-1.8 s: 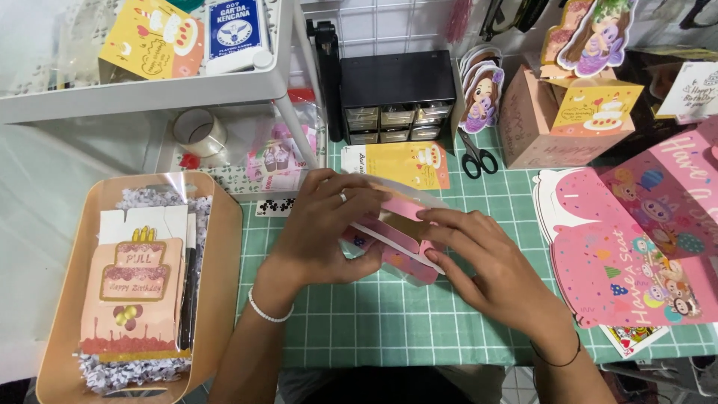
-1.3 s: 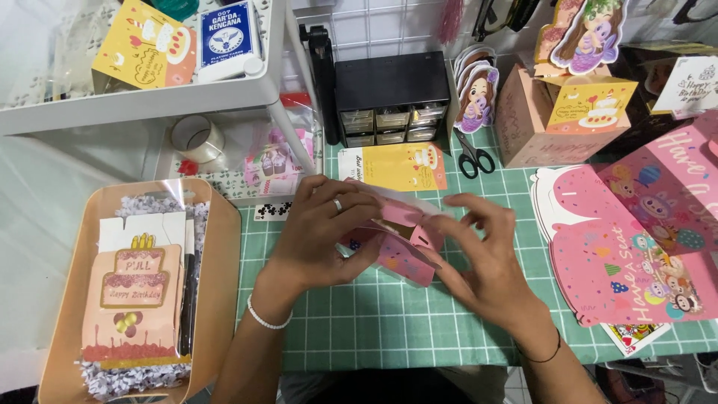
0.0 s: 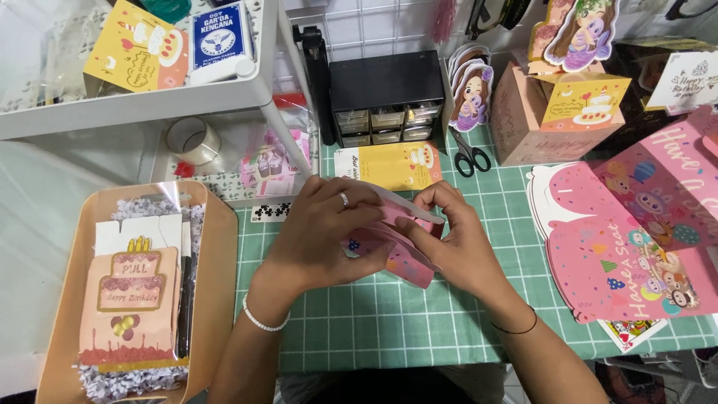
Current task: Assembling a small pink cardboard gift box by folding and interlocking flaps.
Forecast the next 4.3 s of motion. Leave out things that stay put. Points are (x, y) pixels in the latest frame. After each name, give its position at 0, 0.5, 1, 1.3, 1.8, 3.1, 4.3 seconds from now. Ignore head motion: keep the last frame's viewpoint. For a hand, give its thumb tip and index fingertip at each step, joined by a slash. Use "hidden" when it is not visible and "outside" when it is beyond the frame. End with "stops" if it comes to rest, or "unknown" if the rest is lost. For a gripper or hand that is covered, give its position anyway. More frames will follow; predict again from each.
small pink cardboard gift box: (395, 233) (394, 234) (394, 234) (394, 235) (389, 241) (373, 252) (385, 282)
left hand: (395, 248)/(383, 224) (396, 236)/(386, 213) (389, 226)/(382, 207) (384, 227)/(379, 206) (380, 241)/(363, 206) (324, 251)/(326, 248) (360, 293)/(308, 297)
right hand: (405, 227)/(413, 217) (415, 220)/(409, 218) (409, 262)/(415, 216) (407, 255)/(413, 214) (419, 245)/(413, 208) (408, 251)/(410, 241) (424, 307)/(439, 287)

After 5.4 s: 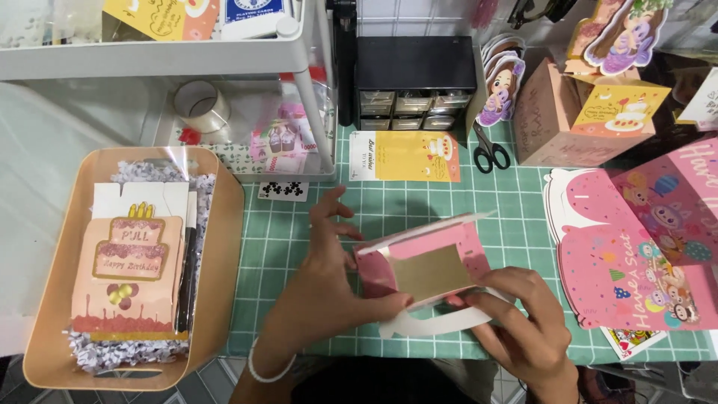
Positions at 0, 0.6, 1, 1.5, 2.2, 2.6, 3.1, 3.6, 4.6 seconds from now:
left hand: (407, 304)/(346, 189) (384, 284)/(368, 248) (378, 277)/(390, 244) (390, 331)/(392, 255) (374, 278)/(391, 263) (388, 274)/(394, 261) (364, 266)/(393, 253) (360, 257)/(397, 250) (376, 274)/(401, 254)
right hand: (461, 309)/(470, 294) (471, 292)/(473, 271) (473, 278)/(465, 261) (462, 265)/(456, 249) (462, 289)/(467, 259) (454, 291)/(454, 256) (438, 285)/(449, 250) (443, 282)/(452, 256) (453, 272)/(465, 255)

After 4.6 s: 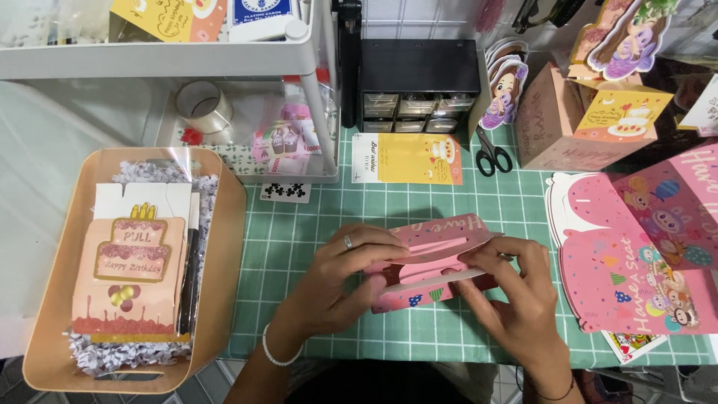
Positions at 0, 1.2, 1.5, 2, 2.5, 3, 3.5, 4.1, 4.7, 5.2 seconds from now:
small pink cardboard gift box: (426, 263) (425, 259) (426, 257) (426, 252) (426, 244) (427, 232) (423, 229) stops
left hand: (383, 276)/(407, 256) (400, 260)/(408, 257) (400, 258)/(407, 257) (402, 251)/(405, 242) (396, 241)/(399, 230) (381, 225)/(387, 217) (383, 222)/(390, 212) (385, 229)/(389, 210) (388, 222)/(392, 206) (383, 223)/(389, 214)
right hand: (458, 274)/(470, 257) (460, 250)/(462, 240) (459, 249)/(459, 244) (476, 227)/(472, 228) (476, 226)/(474, 232) (472, 225)/(470, 228) (474, 225)/(466, 221) (471, 221)/(468, 219) (471, 219)/(471, 208) (466, 226)/(462, 223)

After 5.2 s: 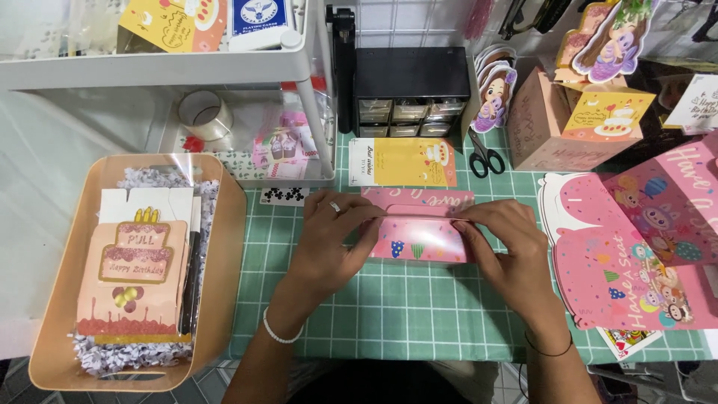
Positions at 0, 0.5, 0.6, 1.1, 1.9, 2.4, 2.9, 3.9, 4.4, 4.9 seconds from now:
small pink cardboard gift box: (416, 226) (415, 225) (415, 225) (415, 225) (418, 225) (418, 227) (405, 235) (398, 249) (403, 247) (395, 246)
left hand: (378, 222)/(383, 213) (372, 225)/(380, 220) (373, 226)/(378, 221) (372, 225)/(378, 219) (366, 224)/(372, 196) (382, 273)/(351, 183) (371, 274)/(352, 246) (373, 272)/(358, 229) (368, 266)/(357, 238) (358, 263)/(357, 263)
right hand: (457, 223)/(453, 220) (456, 224)/(452, 222) (454, 226)/(450, 224) (457, 227)/(449, 225) (481, 221)/(476, 203) (453, 286)/(476, 184) (423, 314)/(469, 227) (460, 218)/(449, 183) (453, 214)/(440, 206) (441, 230)/(430, 217)

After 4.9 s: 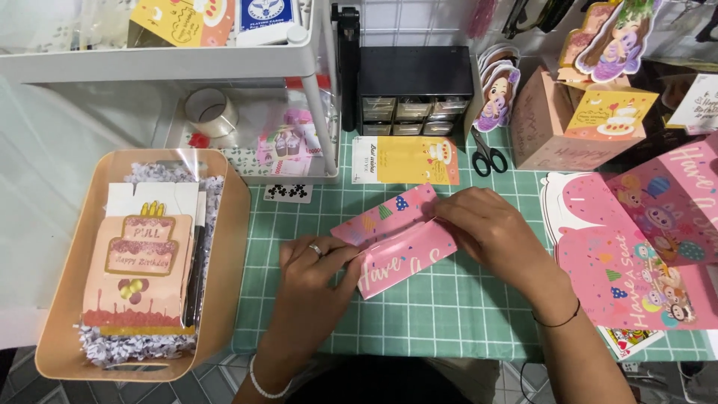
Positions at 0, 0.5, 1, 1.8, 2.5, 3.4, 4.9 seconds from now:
small pink cardboard gift box: (395, 241) (394, 242) (398, 241) (401, 232) (402, 227) (411, 231) (419, 197)
left hand: (359, 258)/(357, 257) (356, 260)/(354, 261) (360, 261)/(356, 246) (363, 283)/(345, 207) (348, 235)/(341, 212) (382, 283)/(338, 204) (389, 245)/(374, 255)
right hand: (441, 226)/(430, 212) (436, 226)/(424, 215) (451, 217)/(437, 206) (453, 229)/(440, 188) (456, 216)/(450, 190) (459, 252)/(451, 176) (451, 223)/(462, 174)

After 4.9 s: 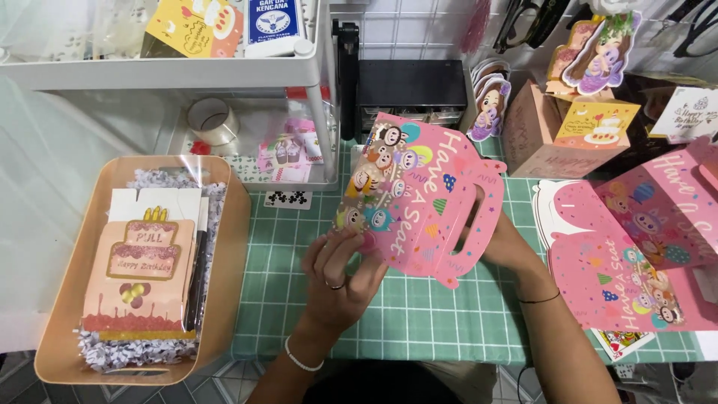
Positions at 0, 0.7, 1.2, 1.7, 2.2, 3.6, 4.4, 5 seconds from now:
small pink cardboard gift box: (417, 202) (413, 203) (437, 194) (395, 201) (407, 228) (401, 232) stops
left hand: (389, 248)/(375, 257) (387, 271)/(345, 204) (391, 262)/(347, 222) (424, 298)/(347, 219) (403, 296)/(358, 226) (380, 248)/(385, 223) (381, 236)/(378, 236) (379, 250)/(380, 248)
right hand: (448, 227)/(458, 180) (448, 252)/(474, 192) (429, 264)/(497, 202) (388, 307)/(420, 257) (466, 226)/(475, 187) (427, 222)/(429, 206) (433, 200)/(426, 200) (436, 212)/(421, 202)

